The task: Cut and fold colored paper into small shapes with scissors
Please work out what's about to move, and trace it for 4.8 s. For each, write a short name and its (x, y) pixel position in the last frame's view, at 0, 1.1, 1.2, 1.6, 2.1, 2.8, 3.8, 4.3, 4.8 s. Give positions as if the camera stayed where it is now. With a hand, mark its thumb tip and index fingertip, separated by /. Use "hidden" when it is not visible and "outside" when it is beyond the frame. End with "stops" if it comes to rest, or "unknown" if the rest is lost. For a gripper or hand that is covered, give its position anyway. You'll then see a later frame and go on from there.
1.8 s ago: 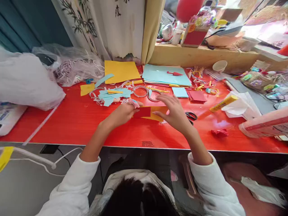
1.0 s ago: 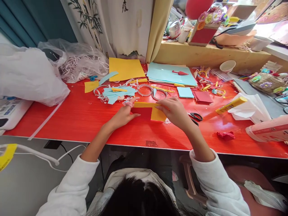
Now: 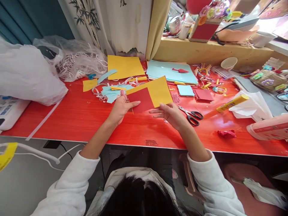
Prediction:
red and yellow paper stack: (150, 95) (159, 98) (160, 97) (168, 87) (162, 81) (147, 70) (156, 76) (155, 78) (155, 79)
black-handled scissors: (190, 115) (190, 115) (190, 115) (189, 116) (189, 117) (166, 98) (165, 100) stops
left hand: (142, 101)/(136, 99) (150, 103)/(144, 102) (153, 103)/(149, 100) (165, 97)/(160, 99) (158, 93)/(154, 98) (146, 83)/(145, 89) (152, 88)/(150, 99) (153, 90)/(147, 102) (154, 91)/(147, 102)
right hand: (159, 102)/(155, 102) (157, 106)/(156, 102) (158, 106)/(158, 103) (175, 104)/(174, 102) (190, 120)/(190, 116) (170, 110)/(158, 100) (163, 105)/(159, 104) (160, 105)/(158, 104) (159, 105)/(157, 104)

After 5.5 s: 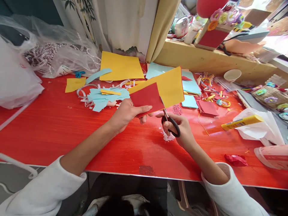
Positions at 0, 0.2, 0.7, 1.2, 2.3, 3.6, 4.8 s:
red and yellow paper stack: (158, 92) (158, 94) (158, 95) (159, 98) (160, 103) (158, 112) (160, 109)
black-handled scissors: (167, 118) (168, 118) (168, 119) (169, 119) (170, 121) (177, 122) (173, 125)
left hand: (155, 108)/(146, 120) (156, 109)/(146, 121) (157, 110)/(150, 119) (159, 112)/(154, 115) (161, 116)/(156, 115) (158, 122)/(154, 121) (159, 121)/(154, 120)
right hand: (161, 121)/(157, 118) (161, 122)/(158, 119) (161, 121)/(160, 120) (161, 121)/(161, 122) (160, 118)/(170, 132) (182, 126)/(171, 132) (183, 127)/(161, 137)

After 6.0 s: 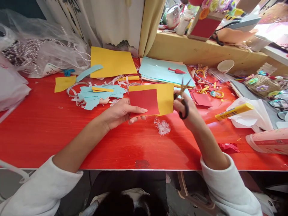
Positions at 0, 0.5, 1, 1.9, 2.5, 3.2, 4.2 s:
red and yellow paper stack: (150, 100) (153, 101) (145, 97) (148, 97) (146, 95) (147, 99) (146, 99)
black-handled scissors: (182, 98) (185, 97) (212, 91) (165, 113) (166, 121) (164, 119) (165, 115)
left hand: (148, 112)/(137, 116) (149, 112)/(145, 113) (148, 109)/(143, 113) (147, 109)/(144, 113) (146, 106)/(143, 109) stops
right hand: (170, 99)/(171, 93) (168, 99)/(174, 92) (195, 89)/(189, 83) (168, 106)/(151, 121) (169, 127)/(154, 130) (178, 118)/(150, 131) (180, 107)/(151, 128)

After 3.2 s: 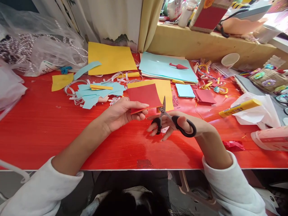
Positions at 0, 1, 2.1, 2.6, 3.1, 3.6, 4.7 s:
red and yellow paper stack: (148, 96) (147, 97) (147, 98) (146, 98) (146, 100) (145, 100) (141, 102)
black-handled scissors: (166, 117) (168, 113) (165, 108) (163, 108) stops
left hand: (146, 106)/(145, 110) (147, 105)/(145, 109) (148, 110)/(148, 113) (148, 110)/(149, 112) (150, 112)/(149, 116) (150, 112)/(149, 116) (145, 113)/(142, 113)
right hand: (183, 116)/(152, 130) (185, 104)/(153, 127) (164, 103)/(158, 120) (157, 106)/(161, 118) (156, 105)/(159, 118) (152, 106)/(162, 120) (151, 106)/(160, 119)

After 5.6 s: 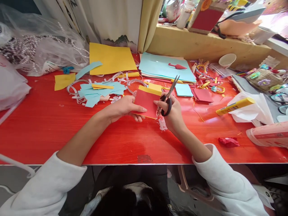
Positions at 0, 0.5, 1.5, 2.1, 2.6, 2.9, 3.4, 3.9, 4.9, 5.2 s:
red and yellow paper stack: (147, 102) (151, 95) (147, 98) (136, 84) (136, 86) (137, 88) (137, 88) (138, 89) (139, 93) (141, 95)
black-handled scissors: (167, 99) (173, 97) (172, 95) (156, 108) (156, 108) (156, 108) (157, 107) (156, 107) (157, 108) (159, 107)
left hand: (150, 112)/(145, 112) (150, 103)/(147, 94) (153, 101)/(152, 97) (141, 88)/(137, 86) (143, 90)/(139, 89) (143, 91)/(141, 90) (143, 91)/(141, 93) (145, 93)/(142, 97) (148, 98)/(146, 98) (149, 99)/(147, 99)
right hand: (154, 102)/(161, 97) (161, 96)/(168, 93) (159, 96)/(166, 93) (149, 108)/(145, 110) (147, 108)/(151, 113) (148, 106)/(150, 113) (148, 106)/(153, 113) (147, 105)/(156, 115) (150, 104)/(157, 114) (151, 103)/(159, 115)

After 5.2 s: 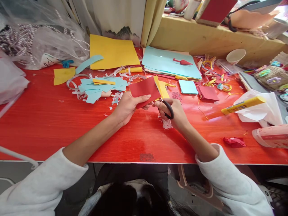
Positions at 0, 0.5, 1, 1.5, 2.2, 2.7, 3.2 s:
red and yellow paper stack: (144, 91) (146, 92) (146, 93) (148, 96) (137, 85) (134, 82) (137, 85)
black-handled scissors: (164, 104) (165, 105) (164, 104) (165, 104) (167, 104) (154, 120) (137, 115)
narrow yellow paper strip: hidden hidden (163, 90) (164, 91) (168, 90) (144, 110) (124, 127)
left hand: (154, 96)/(151, 95) (154, 98)/(152, 98) (155, 99)/(152, 98) (156, 102)/(155, 100) (142, 89)/(139, 86) (142, 87)/(138, 86) (145, 91)/(142, 86)
right hand: (155, 100)/(163, 113) (157, 99)/(162, 113) (156, 99)/(164, 115) (157, 96)/(164, 113) (155, 112)/(159, 93) (152, 118)/(148, 102) (145, 114)/(144, 107)

